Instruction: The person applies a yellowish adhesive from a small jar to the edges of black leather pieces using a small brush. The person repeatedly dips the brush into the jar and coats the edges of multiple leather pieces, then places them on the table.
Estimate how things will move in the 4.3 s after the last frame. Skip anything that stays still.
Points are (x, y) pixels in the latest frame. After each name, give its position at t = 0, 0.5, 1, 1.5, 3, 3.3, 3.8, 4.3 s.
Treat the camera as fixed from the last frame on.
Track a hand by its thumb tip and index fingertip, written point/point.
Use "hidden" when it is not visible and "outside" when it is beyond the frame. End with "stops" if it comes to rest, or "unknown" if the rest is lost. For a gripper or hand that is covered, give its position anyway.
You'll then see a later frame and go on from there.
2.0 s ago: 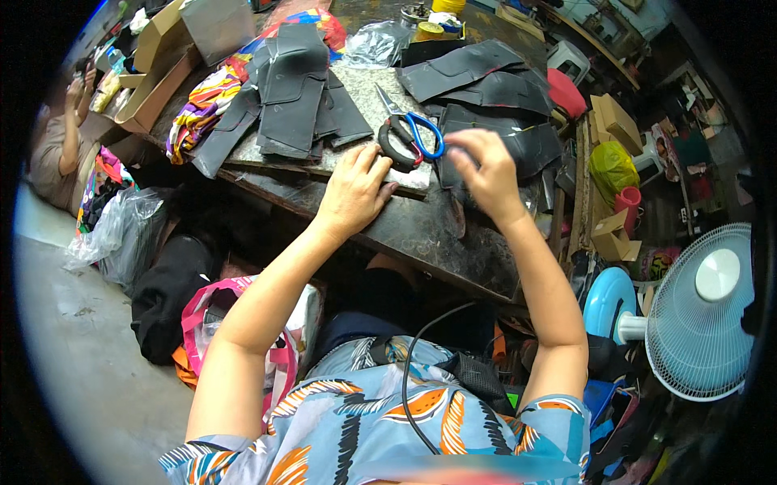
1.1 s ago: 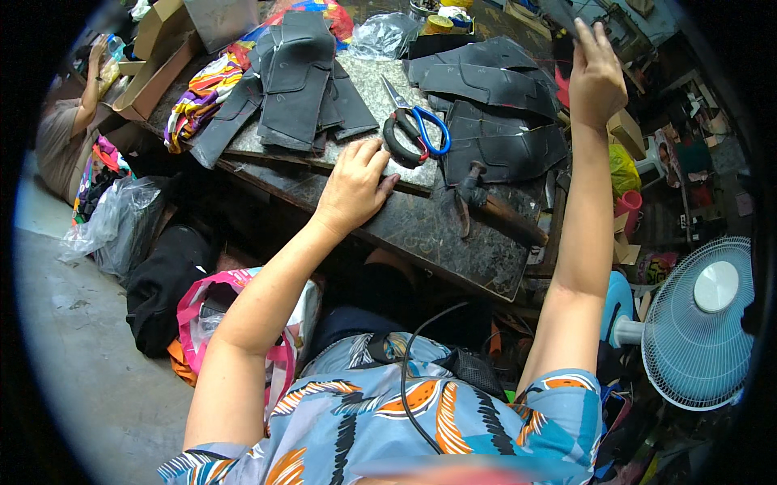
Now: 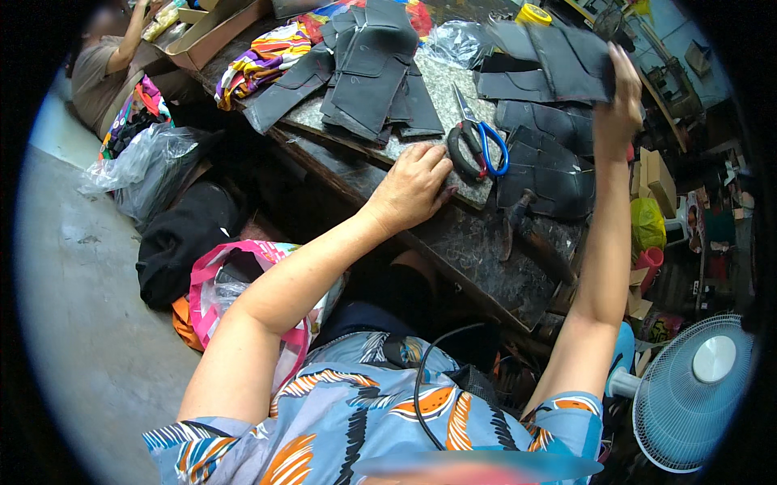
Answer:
black leather pieces, small stack: (556, 58) (379, 28) (381, 33) (361, 16) (379, 9) stops
black leather pieces with yellow trim: (546, 176) (546, 176) (546, 176) (546, 176) (566, 180) (627, 153) (423, 61) (429, 72)
black stitched leather piece: hidden hidden hidden hidden (526, 145) (526, 145) (526, 145) (546, 160)
right hand: (608, 80)/(609, 47) (398, 17)/(385, 4) (427, 59)/(419, 20) (354, 49)/(373, 4) (581, 176)/(575, 174) (642, 150)/(627, 142) (431, 39)/(434, 43) (540, 155)/(558, 142)

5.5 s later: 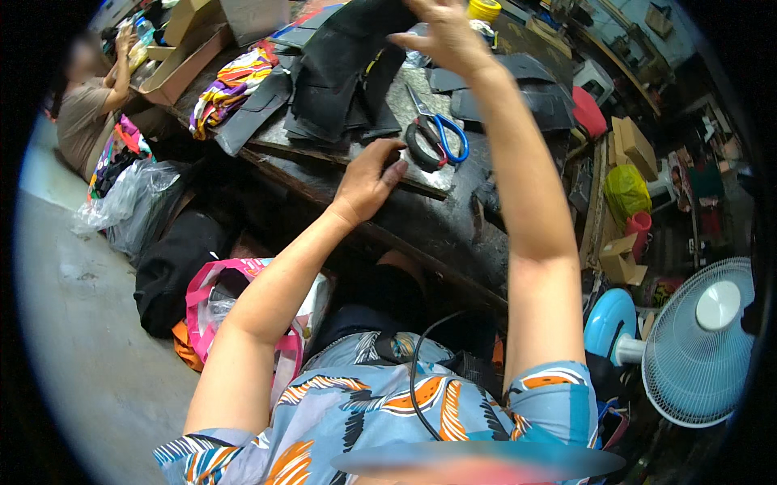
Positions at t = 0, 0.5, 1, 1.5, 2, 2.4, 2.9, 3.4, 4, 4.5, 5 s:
scissors with blue and black handles: (432, 130) (432, 130) (430, 129) (543, 142) (556, 192) (544, 204) (517, 237) (504, 212) (538, 188) (549, 154) (553, 154)
black stitched leather piece: (346, 61) (363, 47) stops
black stitched leather piece: (534, 109) (534, 109) (534, 109) (534, 109) (538, 105) (453, 170) (439, 168) (444, 162) (446, 158) (388, 15) (330, 33)
left hand: (406, 163)/(401, 143) (405, 163)/(400, 146) (410, 171)/(403, 149) (441, 152)/(444, 127) (465, 103)/(469, 100) (413, 208)/(415, 187) (433, 181)/(437, 176) (438, 166)/(434, 155) (432, 182)/(423, 131) (404, 62)/(388, 0) (368, 41)/(338, 5)
right hand: (400, 33)/outside (445, 97)/(447, 75) (435, 150)/(449, 136) (527, 162)/(528, 152) (527, 207)/(535, 192) (520, 218)/(532, 203) (521, 258)/(539, 229) (515, 235)/(527, 209) (532, 203)/(533, 195) (550, 157)/(536, 161) (551, 156)/(537, 161)

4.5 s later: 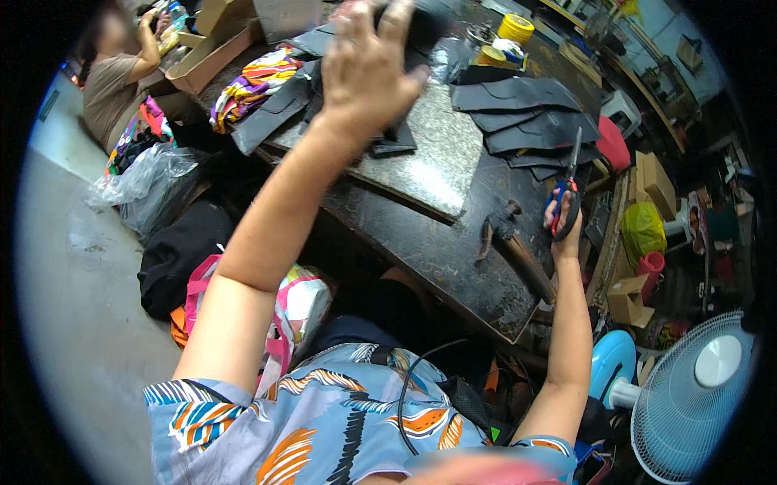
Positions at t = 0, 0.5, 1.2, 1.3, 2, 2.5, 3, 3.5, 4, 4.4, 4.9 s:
scissors with blue and black handles: (567, 188) (570, 188) (577, 189) (577, 189) (579, 188) (581, 187) (579, 188) (579, 188) (580, 188) stops
black stitched leather piece: (407, 30) (354, 41) (350, 50) stops
black leather pieces, small stack: (516, 95) (516, 95) (534, 96) (535, 81) (556, 118) (551, 119) (431, 94) (465, 116) stops
black leather piece with red threads: hidden hidden hidden hidden hidden hidden (496, 103) (496, 103) (499, 94) (405, 104) (393, 133)
left hand: (426, 78)/(414, 13) (394, 53)/(368, 12) (510, 121)/(504, 89) (504, 93)/(501, 79) (539, 163)/(532, 106) (551, 169)/(534, 121) (441, 151)/(465, 100) (482, 136)/(487, 94) (499, 79)/(515, 55) (439, 136)/(438, 106) (533, 139)/(522, 123)

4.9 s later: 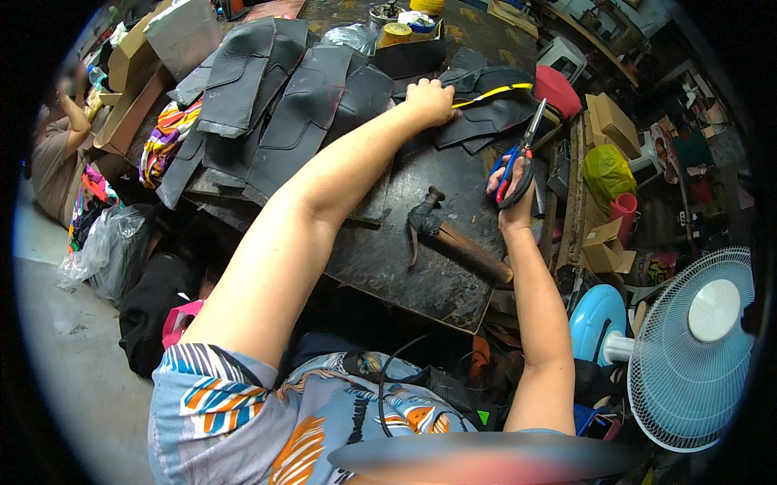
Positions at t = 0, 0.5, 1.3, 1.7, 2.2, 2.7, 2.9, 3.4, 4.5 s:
scissors with blue and black handles: (523, 154) (524, 153) (527, 154) (531, 158) (529, 157) (524, 153) (512, 144) (391, 54) (423, 67)
black leather piece with red threads: (300, 118) (300, 118) (300, 118) (300, 118) (300, 118) (300, 118) (300, 118) (300, 118) (333, 113)
black leather piece with yellow strip: (480, 90) (394, 59) (280, 93) stops
black leather pieces, small stack: (486, 121) (486, 121) (486, 121) (507, 112) (459, 75) (433, 104) (360, 162) (357, 191) (349, 211)
left hand: (461, 108)/(447, 93) (385, 25)/(383, 1) (442, 131)/(441, 91) (494, 146)/(491, 105) (463, 116)/(444, 75) (416, 154)/(414, 85) (355, 216)/(351, 146) (382, 226)/(371, 157) (347, 106)/(330, 55)
right hand: (521, 155)/(505, 159) (525, 152)/(506, 157) (530, 154)/(509, 156) (535, 158)/(513, 157) (535, 158)/(513, 158) (525, 151)/(508, 155) (508, 140)/(496, 151) (359, 69)/(392, 54) (393, 97)/(411, 80)

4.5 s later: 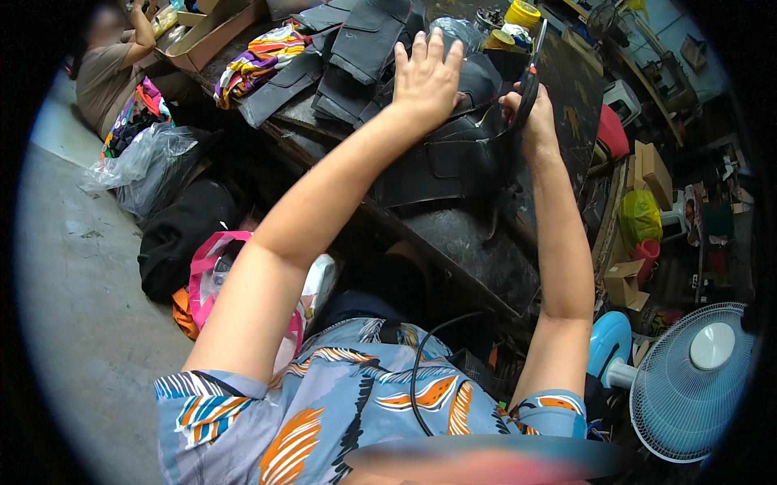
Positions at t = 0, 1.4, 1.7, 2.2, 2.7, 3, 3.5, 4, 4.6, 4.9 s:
scissors with blue and black handles: (529, 78) (467, 259) (479, 252) (512, 223) (528, 221) (526, 220) (526, 222) (526, 212) (524, 153) (494, 115)
black leather piece with red threads: (431, 91) (401, 164) (381, 163) (374, 131) (459, 150) (449, 153) stops
left hand: (456, 88)/(457, 40) (393, 192)/(389, 153) (367, 173)/(364, 140) (367, 146)/(364, 120) (464, 133)/(469, 110) (463, 81)/(459, 51) (449, 69)/(446, 63) (451, 50)/(444, 52) (454, 27)/(442, 41) (478, 23)/(464, 35)
right hand: (500, 93)/(515, 84) (500, 270)/(436, 277) (514, 250)/(451, 276) (534, 233)/(485, 239) (546, 232)/(501, 223) (545, 231)/(499, 221) (545, 235)/(498, 223) (546, 223)/(499, 217) (510, 160)/(538, 153) (494, 134)/(522, 117)

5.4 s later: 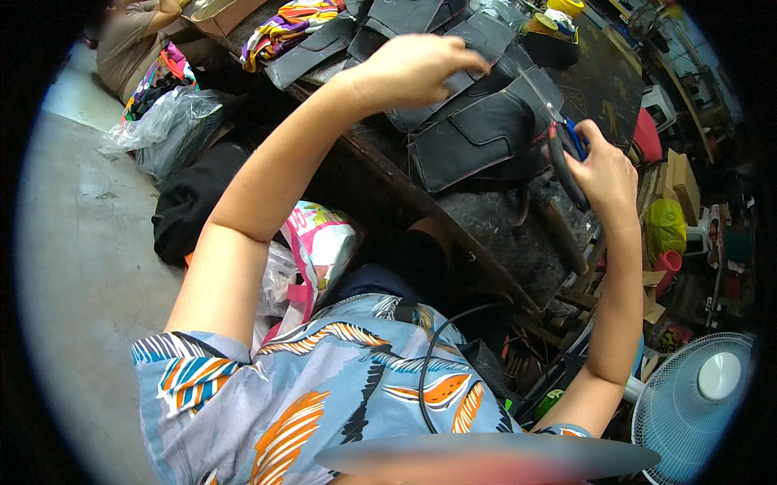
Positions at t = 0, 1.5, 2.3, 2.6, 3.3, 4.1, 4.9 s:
scissors with blue and black handles: (559, 133) (512, 166) (513, 176) (496, 173) (478, 180) (492, 211) (564, 131)
black leather piece with red threads: (483, 133) (483, 133) (483, 133) (483, 133) (483, 133) (483, 133) (503, 124)
left hand: (448, 83)/(481, 70) (415, 144)/(407, 139) (395, 134)/(406, 124) (357, 137)/(358, 128) (405, 145)/(403, 142) (398, 117)/(386, 129) (482, 188)/(499, 138)
right hand: (548, 148)/(579, 136) (519, 196)/(541, 166) (514, 207)/(534, 177) (505, 201)/(522, 164) (470, 172)/(493, 204) (491, 234)/(489, 226) (557, 136)/(578, 143)

